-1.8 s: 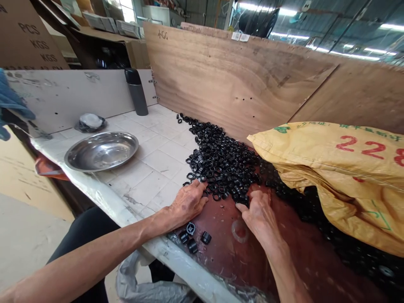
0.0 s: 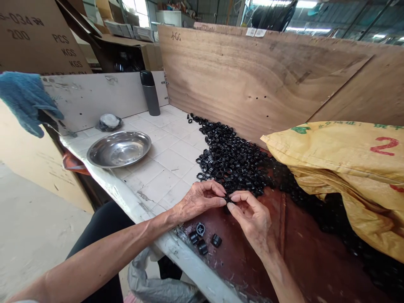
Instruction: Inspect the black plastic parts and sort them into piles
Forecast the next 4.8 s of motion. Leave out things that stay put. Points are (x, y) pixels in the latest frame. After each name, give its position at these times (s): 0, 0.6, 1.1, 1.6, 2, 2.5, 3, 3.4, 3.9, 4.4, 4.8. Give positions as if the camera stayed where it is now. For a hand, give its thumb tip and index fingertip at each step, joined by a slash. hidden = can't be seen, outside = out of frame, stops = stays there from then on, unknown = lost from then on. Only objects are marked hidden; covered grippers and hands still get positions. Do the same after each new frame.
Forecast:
right hand: (231, 204)/(233, 202) (234, 201)/(232, 191) (234, 202)/(227, 195) (233, 202)/(227, 196) (232, 203)/(230, 196) (234, 201)/(231, 195) (234, 202)/(233, 215) (233, 202)/(233, 208) (232, 202)/(230, 201) stops

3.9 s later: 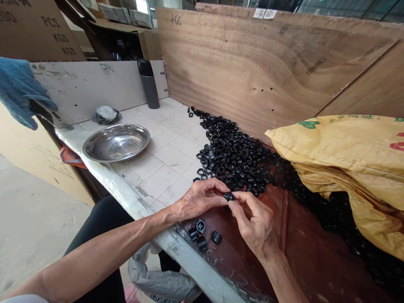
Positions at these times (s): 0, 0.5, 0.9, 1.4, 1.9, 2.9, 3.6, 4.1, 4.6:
black plastic cap: (229, 197) (229, 198) (229, 198) (223, 220) (213, 252) stops
left hand: (231, 202)/(228, 194) (231, 201)/(229, 195) (231, 202)/(229, 196) (226, 226)/(226, 220) (229, 210)/(233, 207) (229, 207)/(227, 192) (229, 208)/(233, 199) (231, 205)/(232, 196) (229, 202)/(230, 193)
right hand: (234, 199)/(232, 198) (230, 203)/(231, 197) (231, 201)/(231, 198) (240, 201)/(246, 218) (250, 201)/(249, 197) (233, 201)/(231, 197) (236, 197)/(235, 192) (238, 198)/(231, 199) (238, 198)/(231, 199)

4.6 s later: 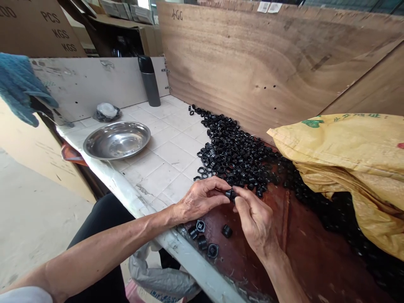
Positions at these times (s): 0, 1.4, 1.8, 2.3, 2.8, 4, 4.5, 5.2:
right hand: (239, 197)/(231, 198) (228, 201)/(228, 190) (231, 199)/(235, 193) (231, 201)/(233, 191) (234, 199)/(231, 193) (235, 199)/(237, 213) (233, 201)/(235, 209) (231, 199)/(231, 202)

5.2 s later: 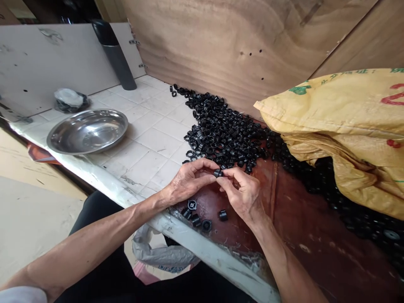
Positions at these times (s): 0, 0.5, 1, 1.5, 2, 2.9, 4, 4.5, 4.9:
black plastic cap: (218, 173) (218, 172) (219, 173) (202, 212) stops
black plastic cap: hidden hidden hidden hidden (222, 176) (219, 170) (217, 168) (220, 169) (217, 165)
left hand: (218, 178)/(218, 171) (218, 177)/(216, 168) (219, 179)/(218, 171) (219, 193)/(212, 192) (216, 179)/(217, 181) (220, 178)/(220, 169) (223, 176)/(225, 172) (224, 176)/(225, 171) (221, 172)/(222, 167)
right hand: (220, 177)/(220, 180) (220, 177)/(221, 175) (223, 176)/(221, 176) (239, 174)/(240, 178) (228, 179)/(228, 180) (224, 175)/(225, 171) (228, 172)/(227, 179) (230, 173)/(227, 179) (224, 175)/(230, 190)

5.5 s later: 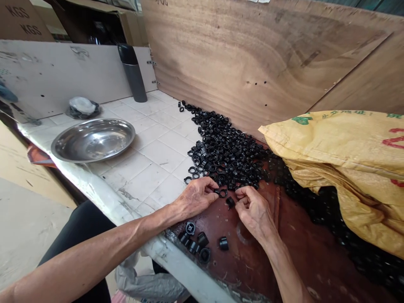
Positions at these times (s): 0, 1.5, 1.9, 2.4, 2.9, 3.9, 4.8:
left hand: (218, 195)/(219, 192) (230, 196)/(227, 188) (230, 197)/(227, 190) (231, 198)/(228, 190) (228, 201)/(230, 194) (230, 198)/(229, 192) (226, 195)/(226, 189)
right hand: (240, 203)/(235, 197) (228, 198)/(226, 189) (229, 196)/(231, 191) (230, 196)/(233, 192) (230, 195)/(232, 202) (231, 199)/(229, 205) (229, 200)/(228, 205)

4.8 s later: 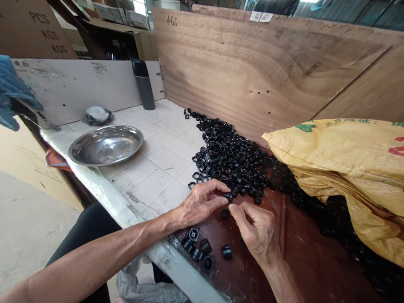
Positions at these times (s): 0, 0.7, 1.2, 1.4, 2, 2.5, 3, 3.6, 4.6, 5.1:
black plastic cap: (225, 214) (225, 214) (225, 216) (223, 216) (228, 206) (230, 199) (229, 198) (233, 201) stops
black plastic cap: (229, 197) (231, 203) (207, 244) stops
black plastic ring: (247, 242) (247, 242) (248, 233) (246, 227) (243, 207) (241, 202) (241, 203) (236, 203) stops
left hand: (229, 201)/(229, 195) (228, 209)/(232, 205) (227, 219)/(228, 212) (222, 219)/(226, 213) (226, 213)/(230, 204) (230, 203)/(231, 193) (229, 204)/(228, 194) (235, 208)/(233, 199) stops
right hand: (233, 206)/(232, 211) (235, 203)/(236, 209) (246, 240)/(251, 244) (236, 236)/(244, 232) (241, 208)/(238, 203) (239, 206)/(240, 198) (239, 207)/(242, 201) (237, 206)/(235, 201) (238, 205)/(239, 197) (237, 205)/(234, 201)

